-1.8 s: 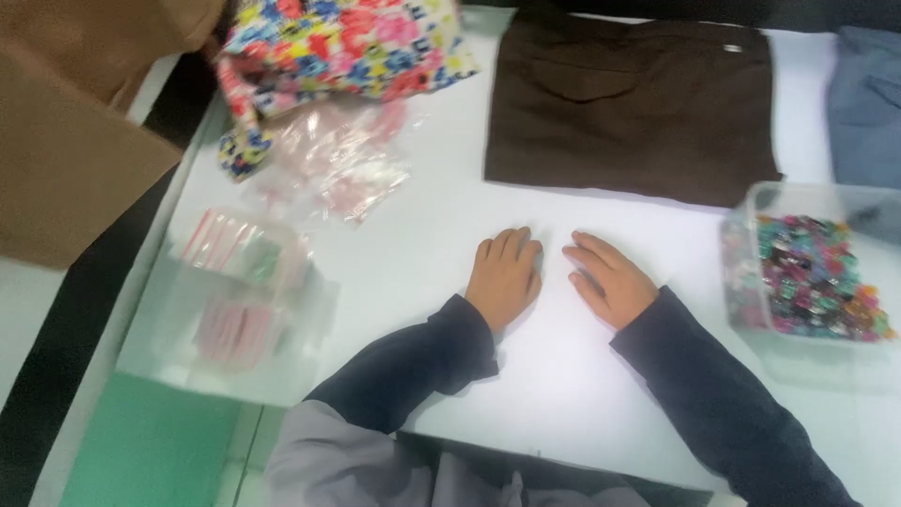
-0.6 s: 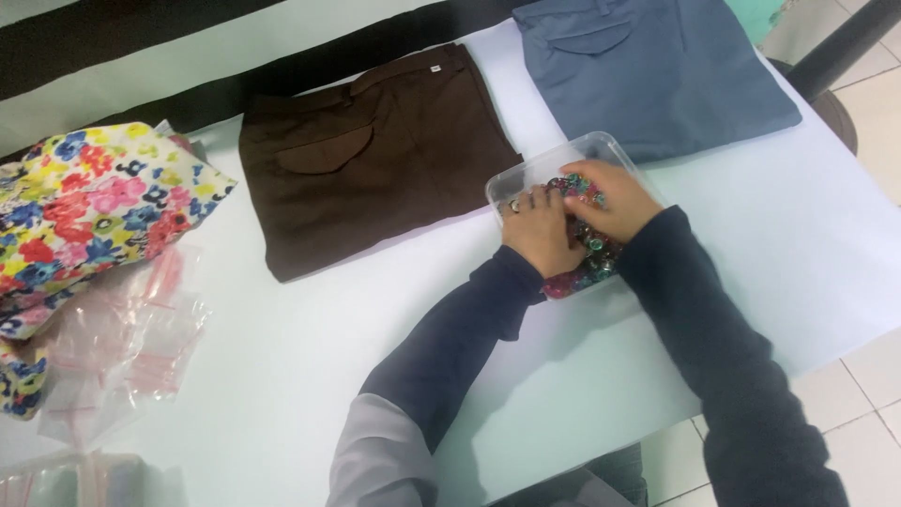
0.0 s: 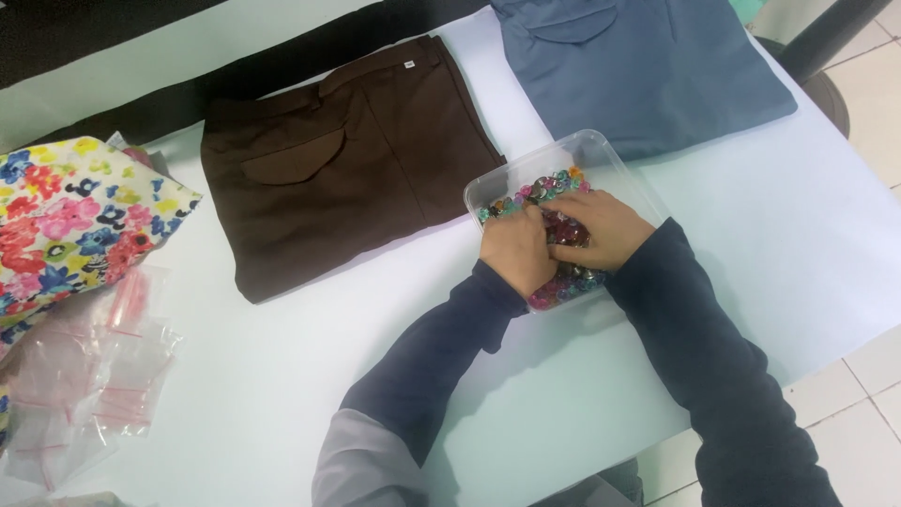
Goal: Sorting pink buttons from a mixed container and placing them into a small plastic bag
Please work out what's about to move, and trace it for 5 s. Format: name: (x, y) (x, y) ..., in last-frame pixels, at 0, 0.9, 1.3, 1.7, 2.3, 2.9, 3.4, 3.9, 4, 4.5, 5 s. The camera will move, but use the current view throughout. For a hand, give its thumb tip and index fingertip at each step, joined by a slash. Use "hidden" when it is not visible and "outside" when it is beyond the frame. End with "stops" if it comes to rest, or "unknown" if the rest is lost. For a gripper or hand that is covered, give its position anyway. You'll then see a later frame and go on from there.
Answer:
small pink button: hidden hidden hidden hidden hidden (552, 215) (543, 202) (432, 303) (413, 320) (386, 296) (384, 296)
left hand: (543, 255)/(530, 233) (555, 240)/(541, 179) (581, 263)/(542, 196) (550, 245)/(540, 229) (534, 231)/(542, 182) (549, 229)/(538, 216) (542, 212)/(542, 202) (447, 339)/(432, 339) (416, 325)/(407, 322) (386, 303)/(382, 298) (386, 304)/(383, 295)
right hand: (543, 251)/(539, 208) (576, 195)/(564, 178) (586, 187)/(562, 173) (565, 232)/(556, 207) (573, 208)/(559, 198) (558, 219)/(557, 216) (550, 208)/(549, 191) (437, 330)/(426, 315) (420, 316)/(404, 295) (394, 306)/(391, 286) (396, 307)/(395, 286)

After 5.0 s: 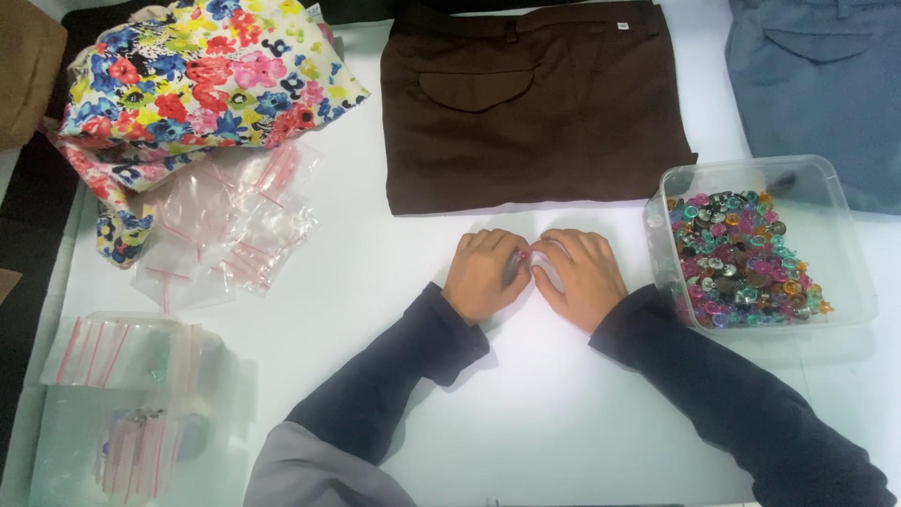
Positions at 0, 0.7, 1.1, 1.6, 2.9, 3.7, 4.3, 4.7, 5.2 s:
small pink button: hidden hidden hidden hidden (748, 211) (724, 226) (520, 259) (507, 254) (512, 256)
left hand: (525, 263)/(526, 253) (533, 269)/(540, 235) (617, 342)/(602, 330) (688, 266)/(688, 256) (730, 227)/(736, 211) (715, 238)/(720, 222) (522, 270)/(515, 264) (506, 262)/(509, 255) (513, 263)/(513, 252)
right hand: (531, 270)/(534, 249) (547, 270)/(552, 229) (613, 333)/(615, 341) (709, 240)/(697, 206) (755, 210)/(743, 197) (706, 231)/(716, 217) (547, 283)/(549, 251) (526, 263)/(529, 249) (529, 264)/(529, 247)

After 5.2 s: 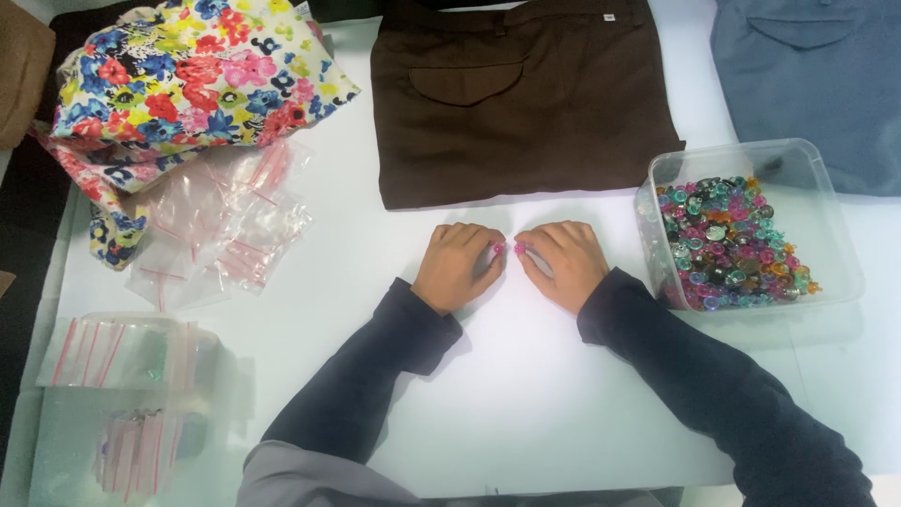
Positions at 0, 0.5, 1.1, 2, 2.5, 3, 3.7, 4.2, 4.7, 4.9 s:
small pink button: hidden hidden hidden hidden (717, 209) (734, 198) (720, 213) (620, 253) (465, 252) (469, 250)
left hand: (501, 257)/(501, 246) (503, 262)/(503, 242) (605, 328)/(600, 308) (673, 261)/(679, 232) (703, 234)/(710, 205) (727, 234)/(735, 177) (728, 225)/(724, 213) (627, 269)/(628, 255) (472, 261)/(471, 251) (471, 260)/(474, 252)
right hand: (518, 257)/(518, 241) (523, 258)/(521, 239) (606, 320)/(606, 318) (695, 253)/(689, 211) (714, 226)/(715, 196) (732, 200)/(732, 189) (727, 203)/(721, 233) (618, 260)/(621, 251) (500, 264)/(500, 232) (494, 256)/(495, 240)

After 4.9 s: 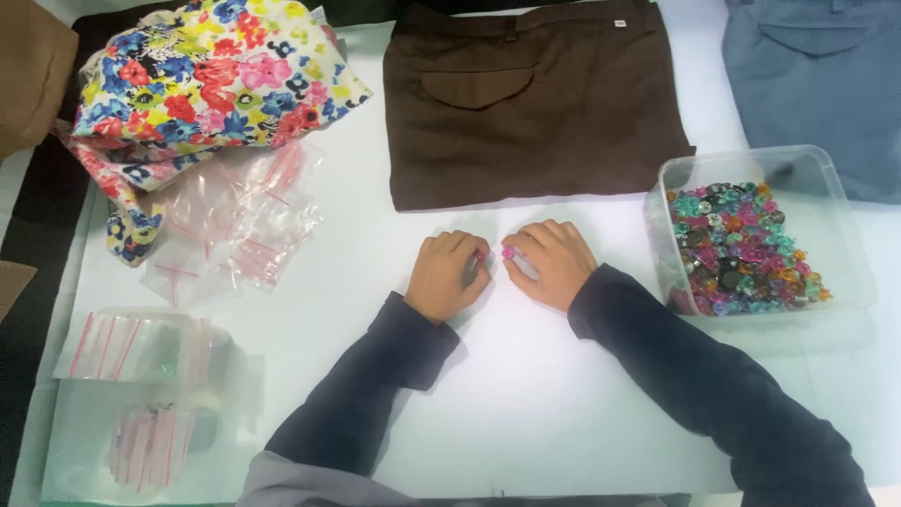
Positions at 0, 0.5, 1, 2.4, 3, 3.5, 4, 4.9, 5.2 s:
small pink button: hidden hidden hidden hidden hidden (726, 229) (778, 209) (707, 243) (560, 278)
left hand: (482, 266)/(485, 257) (482, 267)/(487, 253) (484, 265)/(485, 241) (674, 305)/(680, 274) (700, 296)/(701, 222) (714, 257)/(725, 219) (735, 259)/(756, 201) (694, 260)/(703, 247) (557, 282)/(560, 270)
right hand: (505, 261)/(506, 245) (509, 263)/(507, 239) (528, 258)/(523, 235) (733, 242)/(715, 235) (700, 266)/(698, 230) (729, 232)/(728, 221) (790, 210)/(765, 207) (708, 249)/(709, 243) (563, 304)/(560, 285)

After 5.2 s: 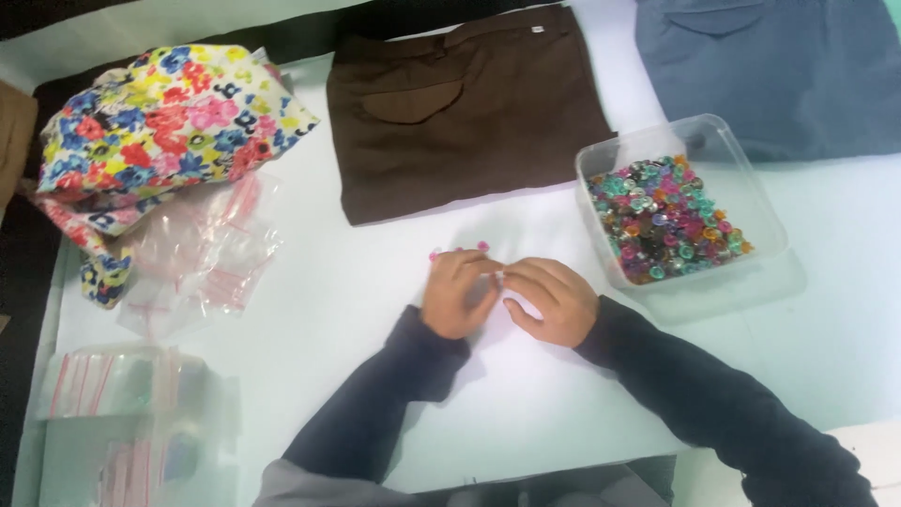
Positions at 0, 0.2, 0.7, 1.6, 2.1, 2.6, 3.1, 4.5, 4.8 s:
small pink button: (500, 275) (416, 264) (409, 262) (410, 260) (410, 259) hidden hidden (409, 256) (409, 256)
left hand: (499, 279)/(500, 267) (421, 272)/(414, 245) (411, 268)/(415, 260) (426, 264)/(423, 254) (412, 265)/(414, 254) (429, 264)/(422, 251) (426, 265)/(420, 248) (598, 267)/(603, 250) (625, 227)/(626, 205)
right hand: (505, 299)/(498, 281) (478, 277)/(475, 245) (455, 261)/(453, 250) (479, 257)/(468, 241) (479, 255)/(468, 238) (458, 254)/(457, 241) (486, 249)/(475, 233) (646, 206)/(636, 202) (651, 214)/(638, 193)

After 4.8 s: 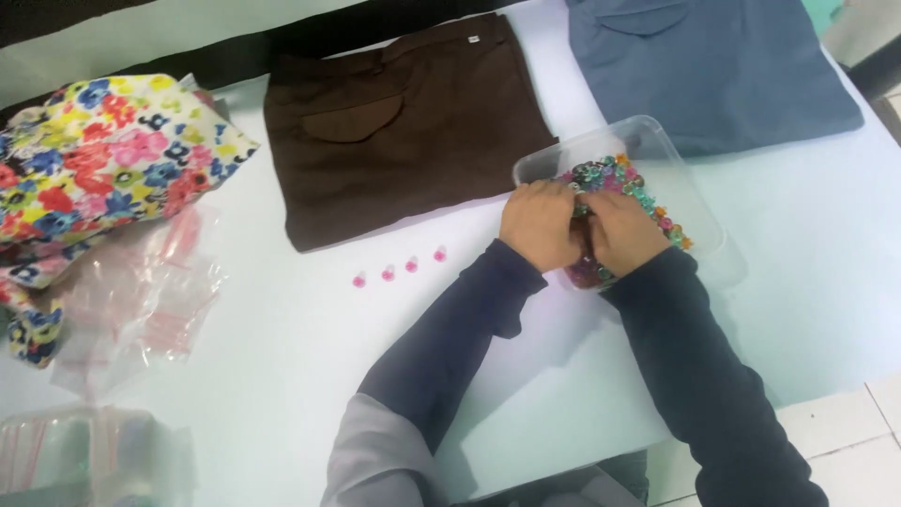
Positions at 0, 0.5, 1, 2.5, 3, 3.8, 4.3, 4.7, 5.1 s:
small pink button: hidden hidden (592, 209) (448, 244) (323, 286) (326, 289) stops
left hand: (566, 235)/(564, 213) (560, 218)/(555, 218) (575, 218)/(576, 204) (449, 264)/(454, 243) (330, 288)/(327, 280) (336, 295)/(335, 284) (351, 292)/(343, 279) (352, 287)/(348, 278) (338, 296)/(334, 274)
right hand: (590, 219)/(577, 200) (584, 231)/(580, 206) (595, 216)/(597, 205) (441, 268)/(440, 211) (378, 292)/(371, 256) (431, 268)/(425, 252) (415, 277)/(414, 253) (402, 274)/(402, 261) (377, 281)/(382, 266)

